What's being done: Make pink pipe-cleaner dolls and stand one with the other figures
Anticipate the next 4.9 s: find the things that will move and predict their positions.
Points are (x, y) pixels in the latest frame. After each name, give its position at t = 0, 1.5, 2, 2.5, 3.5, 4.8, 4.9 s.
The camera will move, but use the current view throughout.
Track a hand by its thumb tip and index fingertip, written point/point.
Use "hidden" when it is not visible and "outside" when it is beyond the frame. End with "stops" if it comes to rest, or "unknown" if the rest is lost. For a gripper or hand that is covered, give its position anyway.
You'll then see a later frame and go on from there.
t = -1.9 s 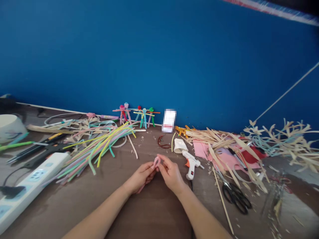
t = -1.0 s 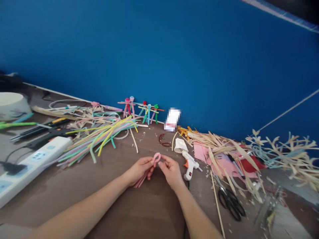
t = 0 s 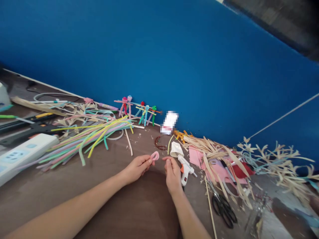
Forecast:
pink looped pipe cleaner: (153, 157) (155, 163) (152, 157) (150, 156) (155, 163) stops
left hand: (154, 159)/(154, 165) (156, 164)/(155, 167) (152, 157)/(151, 160) (151, 155)/(148, 158) (156, 163)/(154, 167) stops
right hand: (168, 161)/(162, 159) (156, 168)/(151, 172) (156, 167)/(151, 167) (160, 162)/(158, 165) (156, 165)/(154, 167) (156, 165)/(154, 170) (156, 166)/(154, 170)

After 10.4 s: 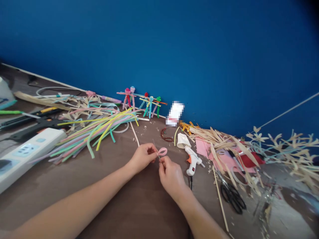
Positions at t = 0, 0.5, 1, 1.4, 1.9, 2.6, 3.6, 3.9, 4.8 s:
pink looped pipe cleaner: (159, 153) (159, 160) (163, 172) (168, 171) (163, 154) (162, 165) (159, 151) (160, 151) (158, 146)
thin silver wire: (158, 152) (160, 159) (163, 167) (165, 166) (163, 158) (163, 163) (158, 153) (159, 154) (164, 152)
left hand: (158, 154)/(157, 155) (154, 160)/(155, 163) (159, 171)/(158, 175) (164, 170)/(163, 175) (161, 155)/(159, 156) (160, 163)/(157, 166) (158, 151)/(155, 152) (160, 152)/(157, 152) (158, 147)/(158, 148)
right hand: (162, 164)/(160, 163) (164, 162)/(162, 164) (165, 164)/(165, 165) (165, 163)/(167, 164) (162, 165)/(164, 165) (169, 161)/(165, 163) (163, 163)/(160, 166) (164, 164)/(163, 167) (172, 154)/(170, 152)

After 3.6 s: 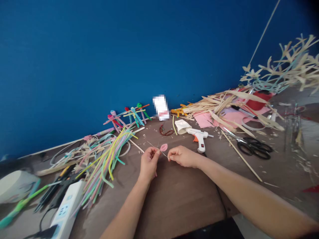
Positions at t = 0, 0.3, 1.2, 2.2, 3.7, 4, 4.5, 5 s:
pink looped pipe cleaner: (161, 150) (162, 149) (157, 147) (165, 151) (172, 161) (175, 165) (163, 150) (162, 149)
thin silver wire: (161, 153) (163, 153) (165, 149) (167, 154) hidden (173, 161) (166, 154) (166, 153)
left hand: (160, 150)/(159, 153) (162, 151)/(160, 153) (157, 148)/(160, 148) (164, 151)/(169, 155) (170, 163)/(174, 166) (171, 167)/(177, 170) (160, 153)/(165, 156) (161, 151)/(164, 151)
right hand: (170, 158)/(170, 162) (171, 158)/(170, 162) (173, 145)/(171, 145) (171, 154)/(169, 156) (170, 154)/(172, 159) (171, 156)/(175, 158) (170, 156)/(174, 160) (170, 150)/(174, 161)

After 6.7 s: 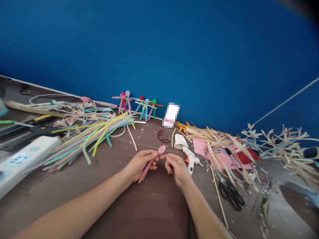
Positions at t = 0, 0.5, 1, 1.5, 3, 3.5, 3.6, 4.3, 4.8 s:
pink looped pipe cleaner: (159, 153) (156, 152) (157, 152) (156, 150) (164, 159) (163, 165) (162, 166) (161, 157) (161, 159)
thin silver wire: (160, 157) (161, 157) (161, 155) (162, 152) (155, 163) (154, 166) (153, 167) (156, 158) (158, 160)
left hand: (159, 154)/(160, 156) (157, 153)/(159, 154) (157, 154)/(159, 155) (156, 152)/(158, 153) (161, 165)/(165, 162) (161, 169)/(159, 163) (161, 172)/(159, 164) (163, 163)/(163, 157) (163, 163)/(162, 161)
right hand: (167, 156)/(161, 159) (163, 159)/(160, 157) (164, 157)/(161, 161) (167, 156)/(164, 152) (165, 160)/(165, 163) (164, 168)/(164, 171) (163, 170)/(162, 171) (162, 161)/(161, 160) (165, 158)/(162, 159)

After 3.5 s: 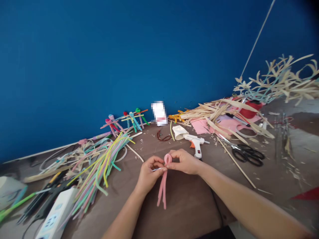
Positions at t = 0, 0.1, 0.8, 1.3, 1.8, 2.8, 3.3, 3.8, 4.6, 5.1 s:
pink looped pipe cleaner: (166, 165) (167, 166) (163, 158) stops
thin silver wire: (159, 169) (158, 171) (158, 161) (161, 162) (165, 161) (155, 169) (155, 167) (158, 163) hidden hidden
left hand: (167, 168)/(164, 164) (168, 171)/(164, 165) (166, 162)/(166, 156) (166, 163)/(166, 160) (163, 160)/(163, 162) stops
right hand: (167, 167)/(169, 169) (167, 169)/(168, 171) (165, 161)/(164, 160) (166, 157)/(164, 159) (165, 158)/(164, 162) (166, 157)/(163, 160) (166, 158)/(166, 161) (168, 156)/(161, 154) (167, 157)/(160, 156) (168, 158)/(160, 157)

